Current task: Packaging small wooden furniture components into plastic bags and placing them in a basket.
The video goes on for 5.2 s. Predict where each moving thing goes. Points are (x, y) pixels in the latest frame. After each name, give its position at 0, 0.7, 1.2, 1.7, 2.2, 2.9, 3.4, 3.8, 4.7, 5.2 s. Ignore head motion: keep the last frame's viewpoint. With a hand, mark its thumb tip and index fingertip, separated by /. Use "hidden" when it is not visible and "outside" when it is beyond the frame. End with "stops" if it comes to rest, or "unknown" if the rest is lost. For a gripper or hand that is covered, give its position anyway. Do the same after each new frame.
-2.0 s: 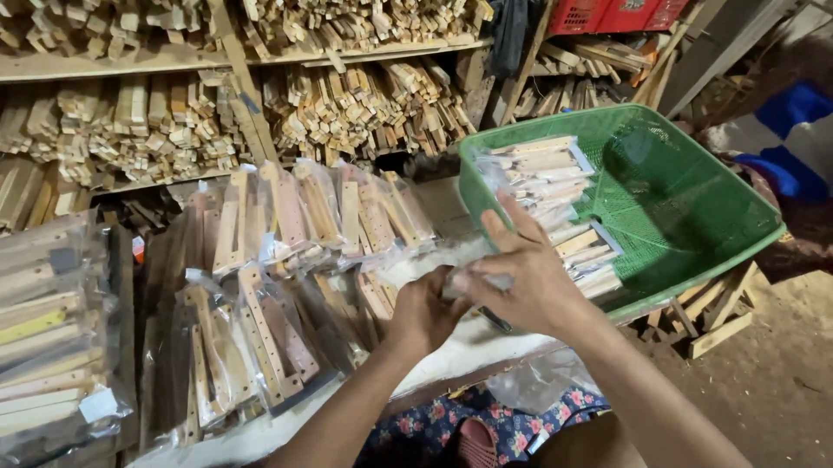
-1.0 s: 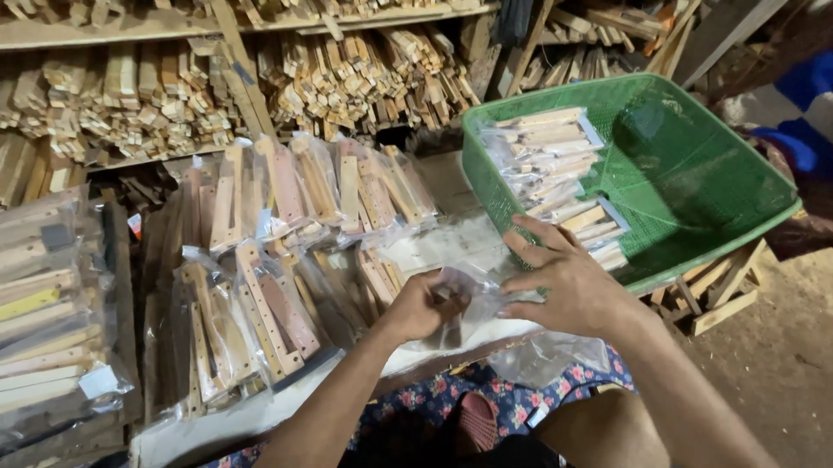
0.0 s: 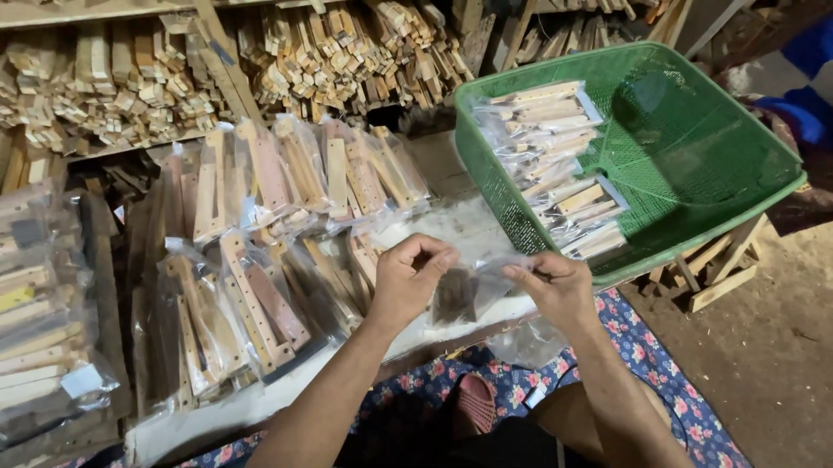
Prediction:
clear bag of pale wooden parts: (466, 283) (475, 277) (476, 271) (469, 282) (478, 277) (457, 305) (457, 298) (453, 288) (460, 290) (457, 269)
small black and yellow stapler: (497, 286) (497, 286) (497, 286) hidden hidden hidden hidden (485, 268) (493, 269) (487, 256)
left hand: (456, 249)/(453, 247) (461, 250)/(472, 245) (461, 256)/(458, 239) (476, 265)/(488, 264) (476, 259)/(479, 251) (467, 268)/(470, 245) (475, 259)/(472, 249) (464, 241)/(470, 240) (476, 251)/(481, 248) (496, 306)/(458, 232)
right hand: (496, 272)/(511, 274) (508, 270)/(505, 251) (539, 260)/(535, 218) (493, 251)/(484, 245) (493, 251)/(483, 253) (457, 280)/(457, 251) (472, 255)/(477, 252) (481, 264)/(483, 253) (480, 285)/(484, 256) (474, 267)/(475, 247)

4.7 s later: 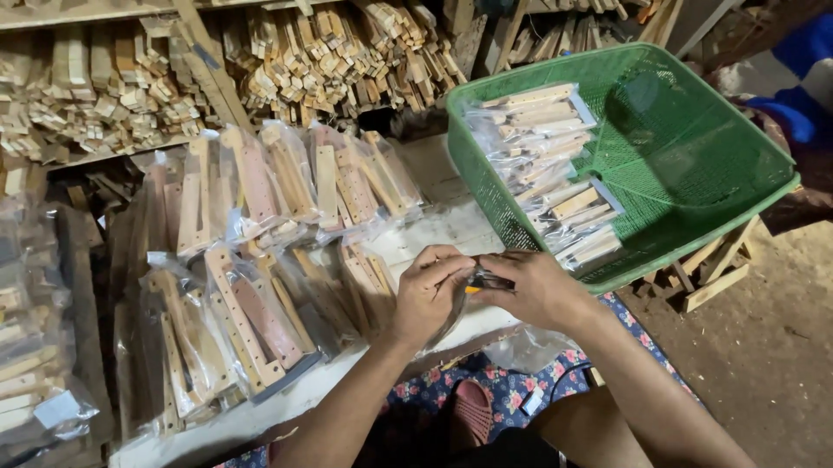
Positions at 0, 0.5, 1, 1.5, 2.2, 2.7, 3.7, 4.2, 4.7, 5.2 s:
clear bag of pale wooden parts: (453, 304) (449, 282) (393, 308) (354, 296) (351, 288) stops
clear bag of pinkish wooden parts: hidden hidden hidden (534, 109) (549, 99) (569, 18) (460, 274) (470, 289) (477, 289) (478, 284)
left hand: (468, 263)/(474, 260) (490, 320)/(451, 242) (388, 268)/(375, 278) (349, 271)/(310, 264) (476, 247)/(471, 232) (459, 224)/(462, 216) (446, 238)/(458, 239) (456, 234)/(468, 248) (459, 254)/(478, 250) (475, 249)/(467, 226)
right hand: (474, 297)/(477, 268) (467, 278)/(468, 258) (483, 280)/(474, 268) (387, 307)/(382, 296) (504, 118)/(502, 89) outside (493, 269)/(500, 237) (504, 256)/(500, 261) (526, 264)/(519, 269) (522, 256)/(513, 241)

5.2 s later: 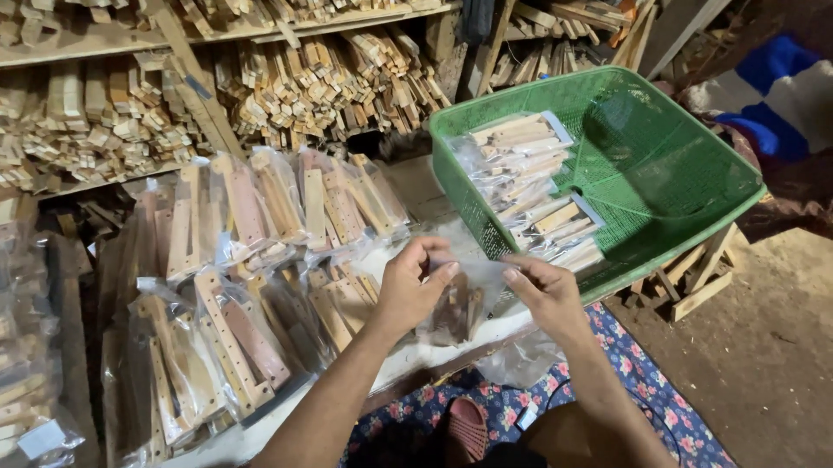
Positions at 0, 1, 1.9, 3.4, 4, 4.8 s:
clear bag of pinkish wooden parts: (458, 299) (456, 302) (443, 327) (439, 302) (436, 288) (369, 285)
small black and yellow stapler: hidden hidden hidden (468, 282) (471, 275) (476, 306)
left hand: (455, 265)/(447, 244) (441, 275)/(454, 271) (436, 264)/(442, 274) (442, 273)/(453, 272) (460, 317)/(437, 252) (359, 240)/(349, 251)
right hand: (500, 271)/(492, 257) (478, 272)/(467, 270) (447, 279)/(450, 280) (459, 300)/(459, 267) (462, 282)/(466, 263) (380, 316)/(392, 279)

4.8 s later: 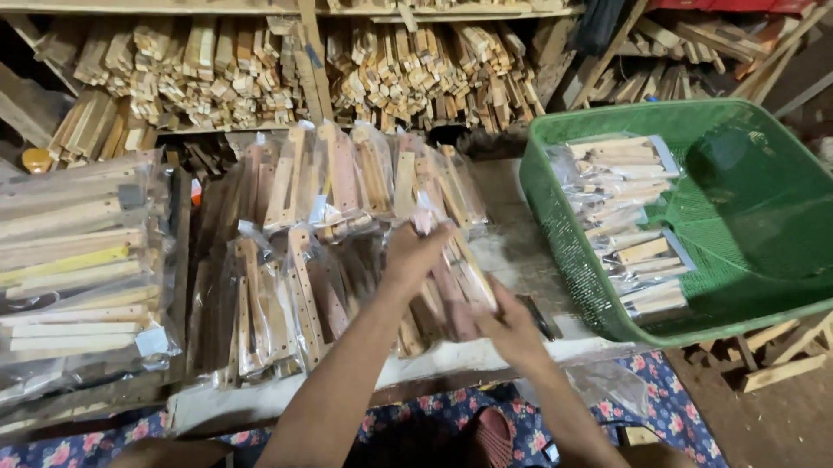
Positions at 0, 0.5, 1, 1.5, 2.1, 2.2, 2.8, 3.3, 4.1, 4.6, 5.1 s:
clear bag of pinkish wooden parts: (452, 276) (409, 176) (406, 184) stops
clear bag of wooden parts with gray strip: (642, 252) (642, 252) (642, 252) (655, 255) (650, 260) (655, 257) (672, 200) (542, 291) (538, 276) (540, 297) (546, 305)
left hand: (452, 230)/(436, 238) (418, 186)/(413, 192) (569, 242)/(569, 225) (477, 257)/(459, 259) (521, 254)/(497, 263) (539, 257)/(516, 268) (693, 202)/(667, 175) (523, 268)/(520, 295) (522, 250)/(519, 277) (540, 272)/(547, 268) (545, 261)/(555, 255)
right hand: (457, 308)/(472, 275) (428, 220)/(427, 199) (612, 236)/(613, 229) (614, 273)/(607, 269) (607, 265)/(614, 268) (609, 266)/(617, 271) (715, 189)/(751, 192) (608, 269)/(606, 297) (543, 299)/(564, 259) (566, 301)/(588, 309) (585, 299)/(582, 282)

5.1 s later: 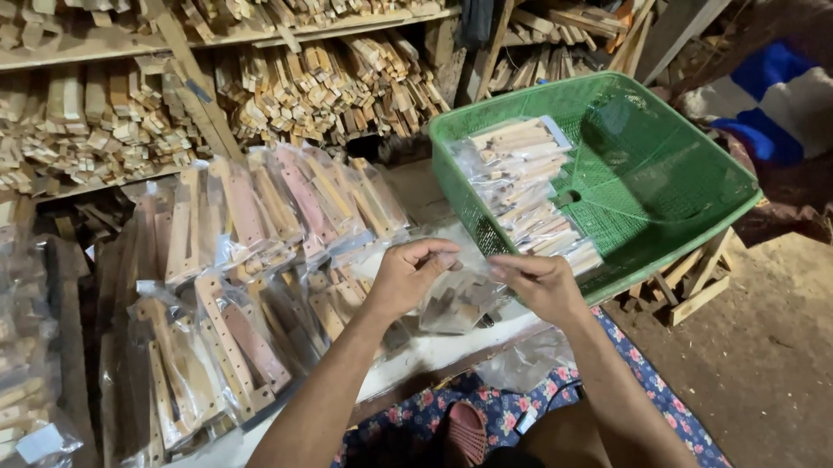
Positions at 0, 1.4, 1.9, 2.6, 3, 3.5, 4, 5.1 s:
clear bag of wooden parts with gray strip: (461, 292) (465, 298) (457, 302) (455, 308) (445, 300) (441, 303) (447, 317) (384, 325)
small black and yellow stapler: (476, 309) (476, 309) (476, 309) (476, 309) (476, 309) (501, 281) (479, 281) (470, 300)
left hand: (449, 251)/(458, 243) (472, 264)/(484, 265) (469, 274)/(471, 265) (470, 288)/(461, 274) (443, 265)/(446, 264) (442, 261)/(445, 259) (454, 269)/(461, 266) (383, 279)/(365, 301)
right hand: (496, 278)/(490, 262) (475, 268)/(477, 259) (470, 284)/(462, 292) (460, 268)/(466, 269) (477, 260)/(464, 269) (485, 289)/(499, 273) (471, 296)/(473, 268) (454, 296)/(461, 296)

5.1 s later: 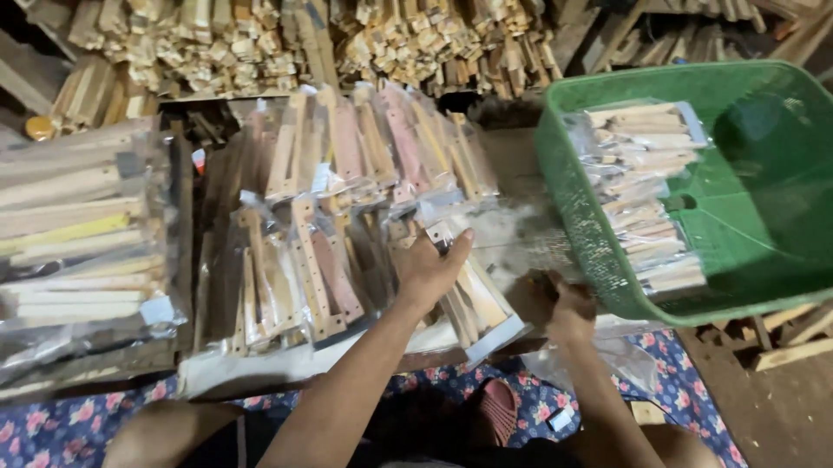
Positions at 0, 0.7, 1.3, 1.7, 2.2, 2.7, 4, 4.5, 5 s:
clear bag of wooden parts with gray strip: (466, 289) (386, 274) stops
clear bag of light wooden slats: (669, 276) (669, 276) (669, 276) (657, 274) (805, 187) (576, 274) (563, 301) (567, 291) (552, 304)
left hand: (476, 243)/(448, 260) (365, 264)/(345, 257) (634, 237)/(639, 223) (672, 234)/(679, 228) (729, 219)/(668, 141) (571, 295)/(558, 253) (540, 279)/(541, 279) (551, 320)/(530, 241) (545, 272)/(551, 270)
right hand: (534, 277)/(539, 279) (394, 283)/(392, 271) (648, 235)/(644, 219) (634, 268)/(630, 254) (830, 184)/(829, 179) (585, 277)/(596, 278) (585, 348)/(592, 283) (599, 318)/(606, 320) (551, 296)/(568, 270)

